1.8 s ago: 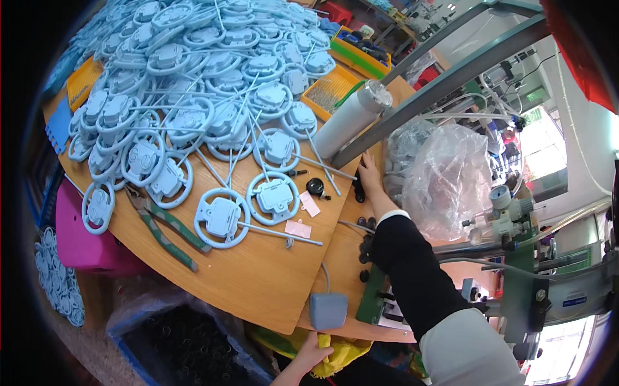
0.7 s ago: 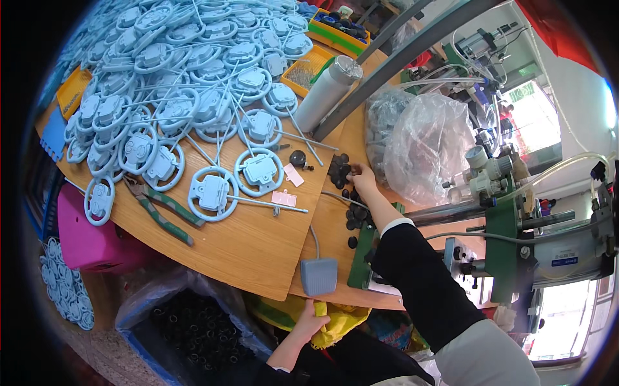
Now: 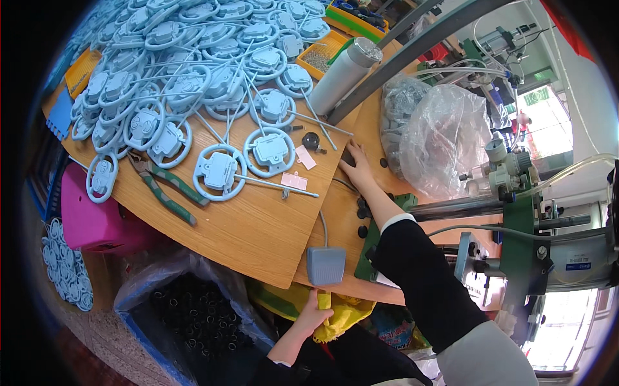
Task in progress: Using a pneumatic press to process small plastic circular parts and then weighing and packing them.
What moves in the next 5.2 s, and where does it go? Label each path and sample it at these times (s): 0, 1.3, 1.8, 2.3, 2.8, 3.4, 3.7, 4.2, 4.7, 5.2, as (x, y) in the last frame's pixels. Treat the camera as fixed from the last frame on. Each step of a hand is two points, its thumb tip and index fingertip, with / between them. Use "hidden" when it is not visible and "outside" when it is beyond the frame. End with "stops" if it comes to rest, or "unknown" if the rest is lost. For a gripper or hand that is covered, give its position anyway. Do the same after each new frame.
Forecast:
grey pedal switch: (326, 265) (326, 265) (322, 266) (306, 263) (266, 241) stops
yellow woven sack: (324, 311) (324, 310) (306, 307) (298, 304) (317, 309) (318, 304) (310, 305) (302, 305) (312, 296) (308, 300)
pile of black plastic discs: (348, 160) (366, 194) (366, 194) (366, 194) (366, 194) (364, 185) (358, 187) (357, 192) (382, 179) (365, 191)
left hand: (332, 312)/(321, 285) (334, 312)/(323, 285) (338, 311)/(328, 284) (338, 310)/(327, 286) (337, 310)/(324, 284) (339, 315)/(323, 285) (337, 315)/(321, 285) (336, 314)/(320, 286) (347, 307)/(331, 276) (344, 307)/(331, 279)
right hand: (340, 162)/(347, 144) (356, 223)/(359, 219) (318, 279)/(334, 241) (294, 281)/(316, 239) (341, 234)/(360, 227) (380, 194)/(383, 200) (366, 201)/(369, 199) (361, 197)/(368, 198) (406, 171)/(409, 171) (361, 177)/(364, 181)

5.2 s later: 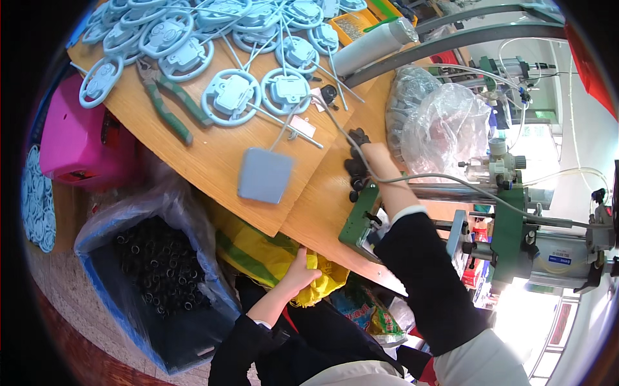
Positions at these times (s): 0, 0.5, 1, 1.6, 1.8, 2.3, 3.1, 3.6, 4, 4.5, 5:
yellow woven sack: (282, 261) (283, 266) (289, 271) (281, 277) (275, 278) (278, 275) (285, 276) (325, 276) stops
pile of black plastic discs: (357, 162) (337, 170) (308, 194) (291, 240) hidden hidden hidden hidden hidden hidden hidden
left hand: (320, 272)/(308, 242) (303, 276)/(291, 243) (268, 248)/(266, 234) (267, 255)/(266, 224) (264, 257)/(262, 226) (265, 258)/(259, 225) (265, 255)/(257, 227) (369, 220)/(376, 212) (399, 211)/(398, 203) (400, 210)/(398, 205) (400, 205)/(398, 200)
right hand: (357, 147)/(357, 152) (338, 132)/(354, 125) (307, 182)/(314, 165) (294, 255)/(290, 246) (296, 272)/(291, 265) (322, 198)/(340, 192) (327, 284)/(324, 270) (417, 263)/(420, 254) (443, 261)/(426, 248) (422, 207)/(401, 210) (423, 200)/(398, 201)

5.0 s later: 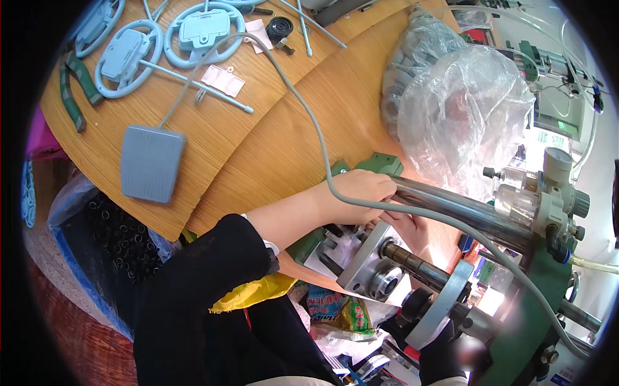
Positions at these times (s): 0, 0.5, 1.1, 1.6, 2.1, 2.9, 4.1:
small handful of black discs: hidden hidden hidden (317, 199) (265, 294) hidden hidden
black plastic disc: hidden hidden hidden hidden hidden (340, 242) (326, 230)
left hand: (385, 207)/(383, 199) (376, 214)/(371, 209) (376, 221)/(374, 214) (340, 190)/(322, 201) (262, 271)/(262, 285) (309, 267)/(327, 252) (335, 238)/(333, 224)
right hand: (420, 205)/(383, 201) (427, 197)/(387, 192) (430, 204)/(377, 204) (426, 234)/(399, 223) (415, 277)/(405, 268) (320, 342)/(313, 329) (332, 335)/(331, 324)

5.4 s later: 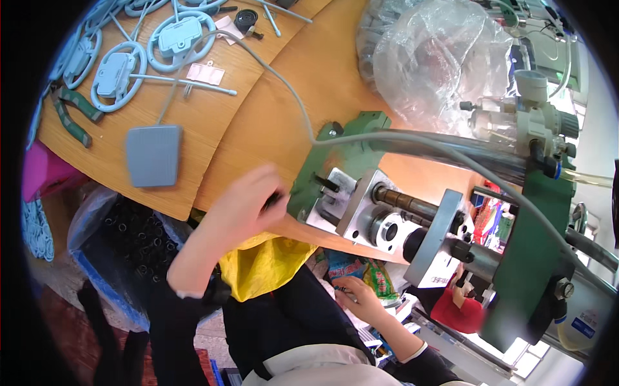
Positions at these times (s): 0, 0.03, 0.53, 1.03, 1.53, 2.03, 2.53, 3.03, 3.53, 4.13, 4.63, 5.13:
yellow woven sack: (266, 264) (266, 264) (258, 250) (267, 266) (267, 266) (246, 253) (269, 268) (276, 254) (294, 266) (315, 273) stops
black plastic disc: (272, 201) (264, 218) hidden hidden hidden hidden hidden hidden hidden hidden hidden hidden
small handful of black discs: hidden hidden hidden hidden hidden hidden hidden (369, 182) (369, 182) (369, 133) (366, 196) (360, 262)
left hand: (285, 208)/(281, 203) (276, 220)/(271, 215) (261, 277)/(260, 271) (328, 130)/(324, 127) (335, 128)/(329, 125) (270, 254)/(265, 256) (232, 259)/(211, 247) (172, 219)/(173, 221) (189, 255)/(175, 243) (197, 313)/(186, 306) (211, 311)/(205, 307) (217, 310)/(212, 304)
right hand: (337, 293)/(336, 283) (338, 293)/(337, 283) (305, 302)/(300, 288) (334, 300)/(333, 287) (342, 289)/(341, 275) (314, 290)/(313, 277) (341, 288)/(340, 273) (357, 287)/(359, 276) (360, 190)/(372, 180) (369, 134)/(368, 130) (350, 129)/(351, 118) (354, 257)/(355, 258)

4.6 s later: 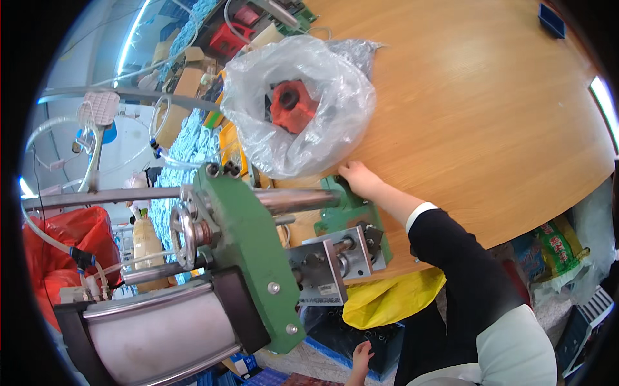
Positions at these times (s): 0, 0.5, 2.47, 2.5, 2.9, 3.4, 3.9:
yellow woven sack: (392, 299) (392, 299) (401, 289) (403, 290) (385, 269) (400, 272) (400, 272)
small handful of black discs: (380, 223) (411, 280) hidden hidden hidden hidden hidden
left hand: (369, 344)/(369, 342) (375, 342)/(375, 339) (357, 306)/(362, 300) (361, 303)/(367, 296) (372, 288)/(376, 284) (394, 358)/(400, 358) (423, 363)/(423, 361)
right hand: (351, 180)/(344, 174) (413, 276)/(419, 274) (415, 288)/(419, 286) (414, 289)/(418, 288) (598, 202)/(585, 208) (551, 199)/(542, 224) (456, 318)/(458, 314)

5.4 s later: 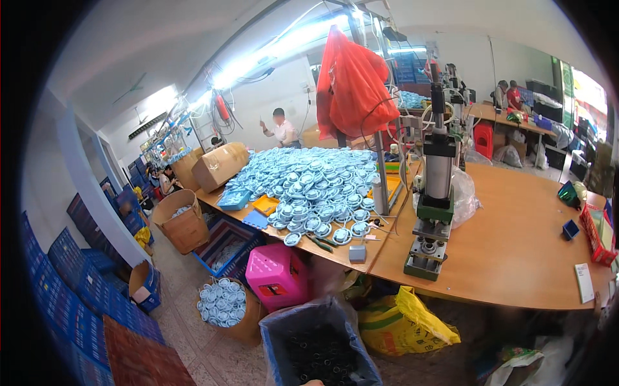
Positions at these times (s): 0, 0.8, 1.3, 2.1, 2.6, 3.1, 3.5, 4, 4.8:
yellow woven sack: (406, 323) (406, 323) (406, 323) (406, 323) (406, 323) (364, 315) (369, 323) (360, 323) (360, 323)
blue plastic-lined crate of black rings: (319, 347) (319, 347) (319, 347) (319, 347) (319, 347) (319, 347) (319, 347) (319, 347) (315, 370)
left hand: outside outside (330, 379)/(329, 380) outside (418, 372)/(433, 371) (353, 311)/(352, 307) (350, 328)/(352, 322) (365, 371)/(367, 368) outside

